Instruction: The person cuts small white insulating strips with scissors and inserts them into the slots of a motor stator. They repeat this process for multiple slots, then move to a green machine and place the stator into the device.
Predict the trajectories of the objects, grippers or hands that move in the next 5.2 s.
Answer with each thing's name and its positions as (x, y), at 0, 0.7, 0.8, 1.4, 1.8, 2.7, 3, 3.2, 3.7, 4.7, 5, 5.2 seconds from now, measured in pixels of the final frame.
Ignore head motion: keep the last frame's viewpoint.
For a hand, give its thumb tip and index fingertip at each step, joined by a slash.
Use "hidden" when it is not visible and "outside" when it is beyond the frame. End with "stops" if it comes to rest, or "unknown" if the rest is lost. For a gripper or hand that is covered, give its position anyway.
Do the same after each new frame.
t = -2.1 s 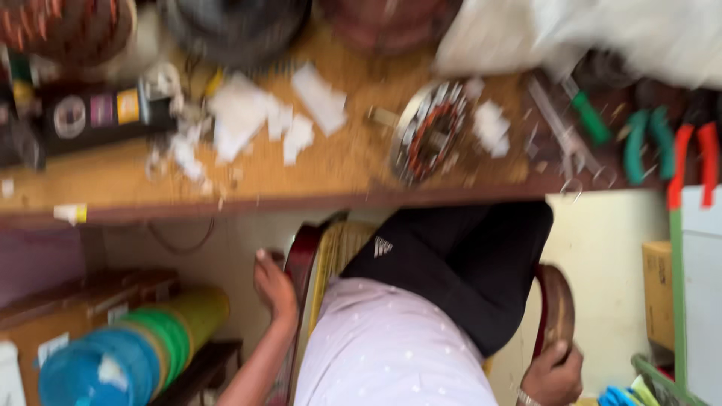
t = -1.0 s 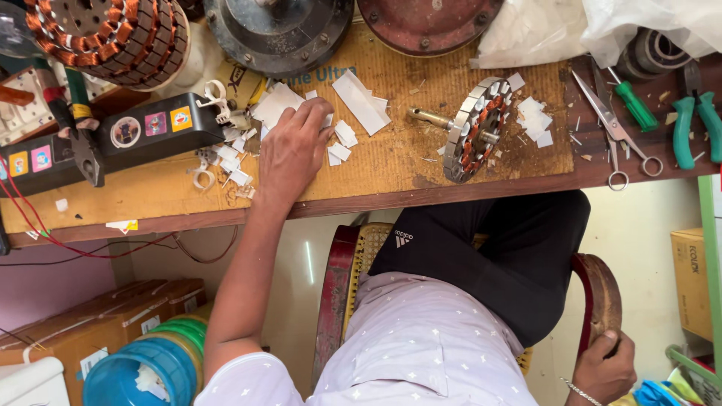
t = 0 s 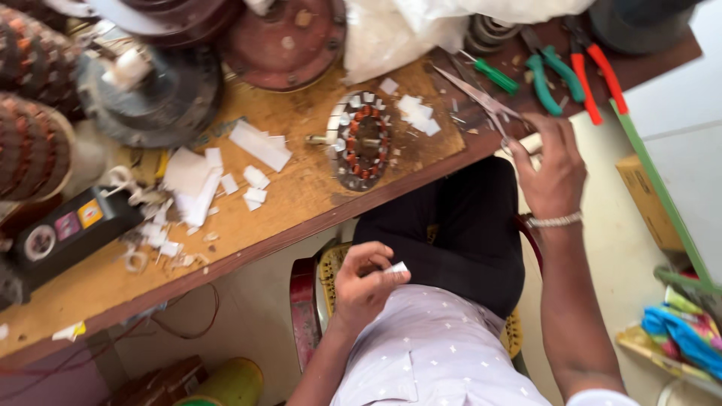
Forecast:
metal scissors: (487, 104) (536, 238) (536, 240) (533, 215) (450, 219) (432, 218) (436, 223) (437, 224) (442, 224) (456, 220) (475, 204) (483, 137)
small white insulating strip: (396, 268) (452, 233) (459, 232) (445, 214) (429, 192) (423, 185) (427, 190) (429, 193) (434, 196) (447, 194) (439, 200) (429, 205)
left hand: (396, 274)/(398, 274) (447, 237)/(449, 208) (451, 236)/(456, 210) (433, 216)/(439, 202) (423, 190)/(425, 180) (418, 181)/(419, 176) (421, 187)/(423, 182) (424, 190)/(425, 186) (429, 193)/(430, 190) (444, 187)/(444, 191) (435, 193)/(437, 196) (418, 206)/(425, 203)
right hand: (507, 145)/(528, 114) (466, 244)/(479, 227) (464, 238)/(478, 223) (459, 224)/(469, 209) (445, 275)/(435, 248) (433, 282)/(413, 247) (441, 292)/(415, 249) (440, 293)/(416, 248) (436, 291)/(420, 244) (447, 279)/(446, 250) (473, 256)/(479, 237) (500, 188)/(526, 150)

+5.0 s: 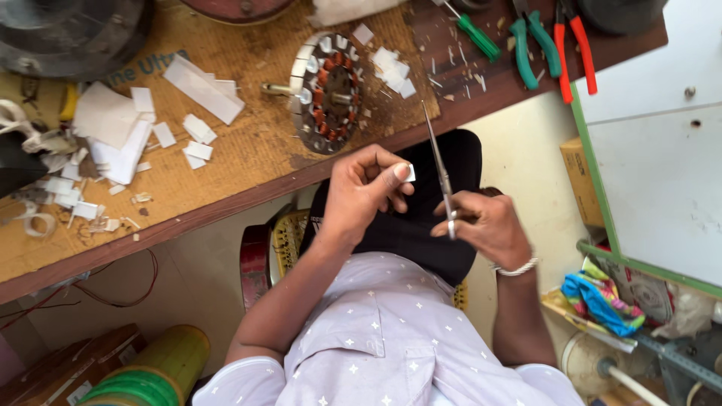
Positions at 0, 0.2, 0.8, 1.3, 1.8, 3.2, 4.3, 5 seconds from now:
metal scissors: (442, 178) (456, 108) (445, 63) stops
small copper-wound stator with shaft: (326, 92) (326, 92) (326, 92) (326, 92) (326, 92) (318, 82) (325, 77) (324, 102)
small white insulating strip: (408, 173) (398, 178) (409, 191) (418, 185) (370, 199) hidden hidden hidden
left hand: (405, 165)/(406, 168) (386, 178)/(394, 175) (400, 191)/(395, 191) (415, 180)/(410, 177) (381, 206)/(364, 204) (315, 122)/(294, 72) (320, 117)/(299, 62) (292, 94)/(248, 69)
right hand: (435, 231)/(443, 212) (468, 163)/(497, 125) (482, 100)/(492, 78) (426, 183)/(428, 172) (383, 201)/(383, 193) (314, 95)/(314, 86) (331, 95)/(329, 79) (458, 137)/(456, 132)

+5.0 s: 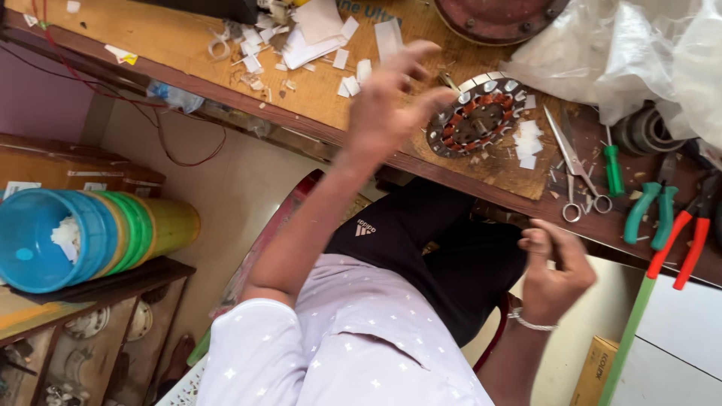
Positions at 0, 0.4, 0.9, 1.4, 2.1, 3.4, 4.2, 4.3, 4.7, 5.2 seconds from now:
metal scissors: (572, 165) (572, 165) (572, 165) (578, 195) (463, 244) (465, 245) (582, 186) (578, 181) stops
small white insulating strip: (341, 59) (324, 79) (304, 104) (418, 248) (483, 207) (481, 213) (451, 216) (447, 217) (463, 224) (425, 236)
left hand: (448, 95)/(434, 57) (337, 68)/(347, 54) (308, 108)/(310, 89) (411, 241)/(419, 241) (484, 199)/(489, 198) (482, 205)/(483, 208) (447, 213)/(449, 212) (442, 214)/(442, 215) (459, 220)/(458, 221) (423, 246)/(430, 235)
right hand: (537, 226)/(539, 221) (609, 251)/(605, 242) (601, 208)/(611, 206) (549, 241)/(589, 219) (427, 286)/(428, 253) (422, 284)/(438, 254) (563, 231)/(594, 227) (568, 217)/(587, 204) (465, 230)/(471, 221) (432, 242)/(435, 244)

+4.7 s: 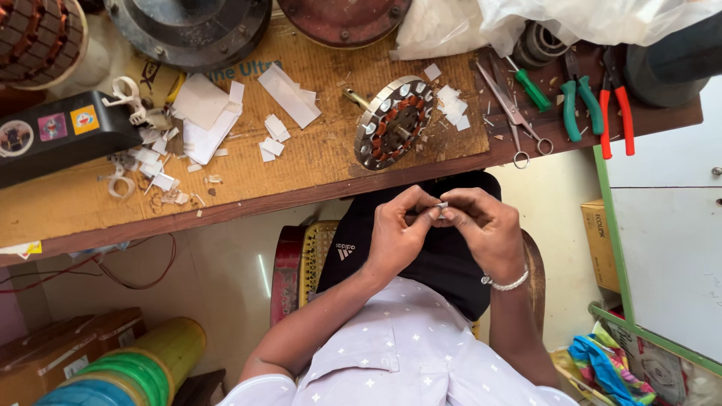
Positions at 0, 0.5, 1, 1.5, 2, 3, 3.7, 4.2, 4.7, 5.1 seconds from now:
small copper-wound stator with shaft: (395, 123) (395, 123) (395, 123) (395, 123) (382, 130) (385, 130) (382, 135) (381, 137) (385, 141) (381, 136)
small white insulating strip: (442, 208) (419, 239) (400, 205) (380, 165) hidden hidden hidden hidden hidden hidden
small white insulating strip: (236, 92) (236, 92) (236, 92) (236, 92) (236, 92) (236, 92) (236, 92) (236, 92) (237, 88) (321, 186)
left hand: (438, 208)/(437, 209) (423, 253)/(425, 242) (421, 231)/(410, 237) (368, 162)/(349, 136) (373, 144)/(358, 99) (383, 148)/(361, 116) (374, 129)/(354, 126) (377, 138)/(355, 149) (241, 88)/(226, 84) (318, 188)/(317, 184)
right hand: (447, 212)/(446, 200) (426, 239)/(429, 238) (423, 240)/(427, 231) (387, 171)/(390, 168) (382, 131)/(385, 125) (421, 140)/(417, 133) (439, 156)/(435, 150) (402, 178)/(422, 139) (362, 191)/(401, 129) (525, 153)/(538, 144)

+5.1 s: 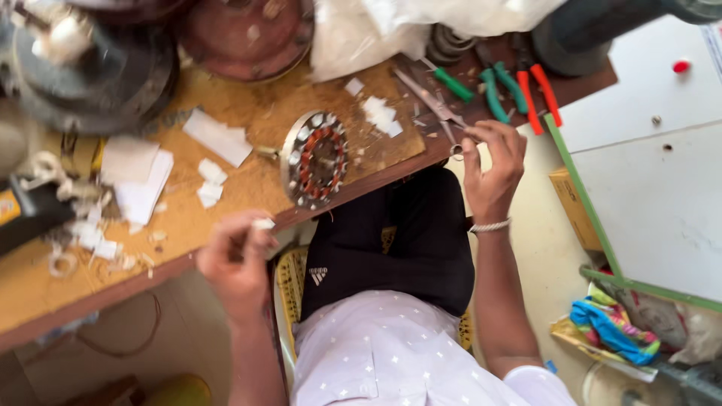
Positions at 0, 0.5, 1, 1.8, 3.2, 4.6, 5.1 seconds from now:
metal scissors: (440, 111) (446, 137) (428, 218) (479, 227) hidden (400, 243) (401, 245)
small white insulating strip: (263, 224) (392, 259) (401, 238) (457, 282) (390, 241) (397, 210) (389, 211)
left hand: (262, 226)/(260, 223) (381, 258)/(390, 251) (393, 239)/(396, 221) (448, 279)/(451, 261) (397, 241)/(400, 238) (392, 208)/(393, 204) (384, 209)/(386, 206)
right hand: (461, 148)/(470, 136) (456, 176)/(472, 136) (399, 251)/(398, 241) (451, 238)/(451, 227) (509, 242)/(513, 231) (394, 303)/(381, 257) (399, 307)/(384, 263)

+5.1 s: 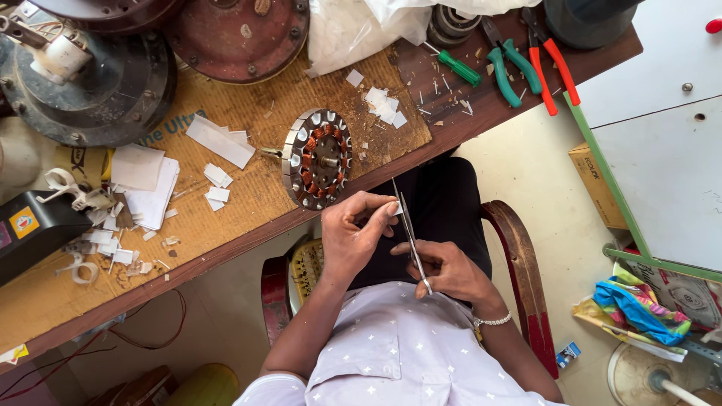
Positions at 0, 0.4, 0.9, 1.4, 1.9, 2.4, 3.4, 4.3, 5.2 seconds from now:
metal scissors: (411, 239) (415, 242) (419, 241) (418, 236) (454, 229) (457, 105) (447, 107) stops
small copper-wound stator with shaft: (318, 159) (318, 159) (318, 159) (318, 159) (318, 159) (318, 159) (318, 159) (318, 159) (314, 130)
small white insulating strip: (396, 208) (402, 215) (407, 216) (408, 215) (412, 213) (419, 227) (426, 227) (395, 237) (330, 159)
left hand: (392, 205)/(393, 202) (397, 209)/(398, 208) (404, 212)/(405, 211) (404, 209)/(405, 211) (409, 206)/(409, 209) (414, 230)/(415, 225) (423, 245)/(422, 229) (372, 250)/(369, 249) (322, 175)/(284, 146)
right hand: (411, 301)/(395, 256) (414, 302)/(399, 259) (416, 303)/(404, 257) (410, 296)/(403, 252) (439, 266)/(435, 239) (479, 147)/(489, 125) (434, 225)/(435, 223) (403, 244)/(404, 242) (341, 159)/(341, 161)

